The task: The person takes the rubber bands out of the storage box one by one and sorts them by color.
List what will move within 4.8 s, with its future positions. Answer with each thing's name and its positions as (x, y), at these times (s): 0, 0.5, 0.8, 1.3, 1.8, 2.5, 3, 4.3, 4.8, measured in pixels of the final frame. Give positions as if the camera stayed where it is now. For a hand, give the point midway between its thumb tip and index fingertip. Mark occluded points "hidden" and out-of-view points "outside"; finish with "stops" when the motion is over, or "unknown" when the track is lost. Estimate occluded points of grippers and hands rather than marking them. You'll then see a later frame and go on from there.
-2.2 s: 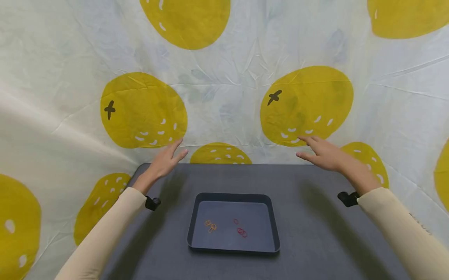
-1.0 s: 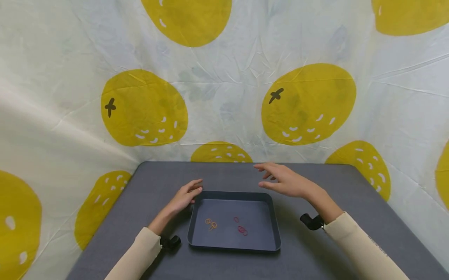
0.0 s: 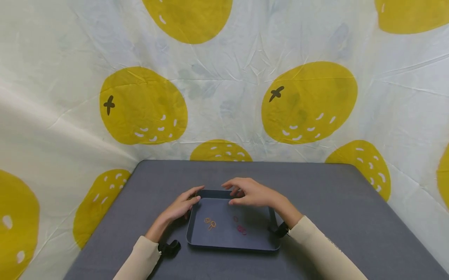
orange rubber band: (208, 220) (208, 220) (208, 220) (208, 220) (208, 220) (208, 220) (207, 219) (215, 208) (233, 204)
right hand: (228, 196) (216, 204) (214, 209) (211, 216) (210, 219) (211, 221) (211, 219) (219, 209) (237, 204)

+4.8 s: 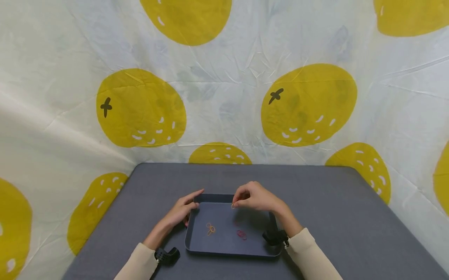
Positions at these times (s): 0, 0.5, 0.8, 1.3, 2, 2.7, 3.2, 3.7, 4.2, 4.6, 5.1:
orange rubber band: (233, 208) (252, 197) (264, 195) (281, 194) (286, 201) stops
right hand: (237, 208) (257, 199) (269, 194) (287, 195) (291, 202) (290, 200) (277, 191) (256, 194) (241, 198) (234, 204) (219, 213)

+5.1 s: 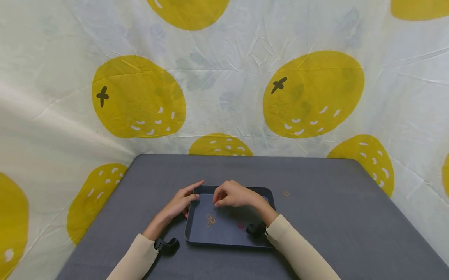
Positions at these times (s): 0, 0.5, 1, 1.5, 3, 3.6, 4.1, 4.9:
orange rubber band: (209, 216) (209, 216) (210, 216) (210, 216) (247, 196) (264, 188) (278, 182) (293, 191)
right hand: (218, 206) (211, 213) (213, 216) (213, 216) (253, 198) (270, 189) (284, 184) (300, 191)

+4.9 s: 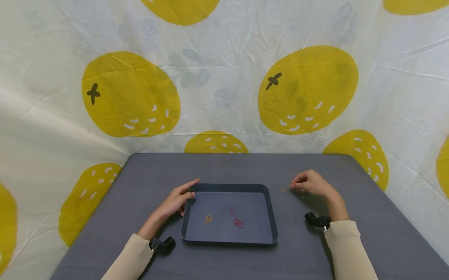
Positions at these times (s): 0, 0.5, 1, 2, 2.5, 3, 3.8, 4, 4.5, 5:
right hand: (296, 188) (296, 191) (296, 191) (293, 185) (288, 180) (278, 178) (262, 184) (256, 187) (244, 191) (232, 193)

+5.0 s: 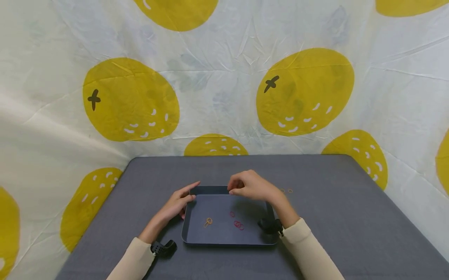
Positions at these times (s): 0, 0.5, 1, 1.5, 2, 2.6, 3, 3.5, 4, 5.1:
orange rubber band: (207, 224) (207, 224) (207, 224) (207, 224) (207, 224) (207, 224) (206, 223) (206, 224) (206, 219) (223, 203)
right hand: (233, 195) (224, 197) (214, 204) (211, 213) (212, 216) (208, 222) (209, 225) (209, 224) (209, 219) (228, 202)

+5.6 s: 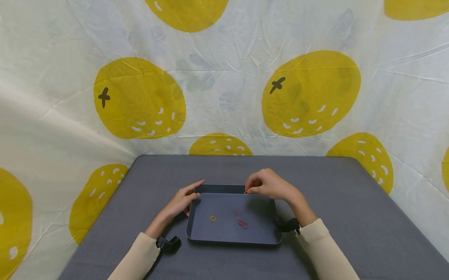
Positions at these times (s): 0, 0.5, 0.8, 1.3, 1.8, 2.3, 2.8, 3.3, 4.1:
orange rubber band: (246, 192) (268, 188) (279, 184) (294, 183) (301, 188) stops
right hand: (251, 195) (274, 189) (286, 185) (301, 185) (309, 191) stops

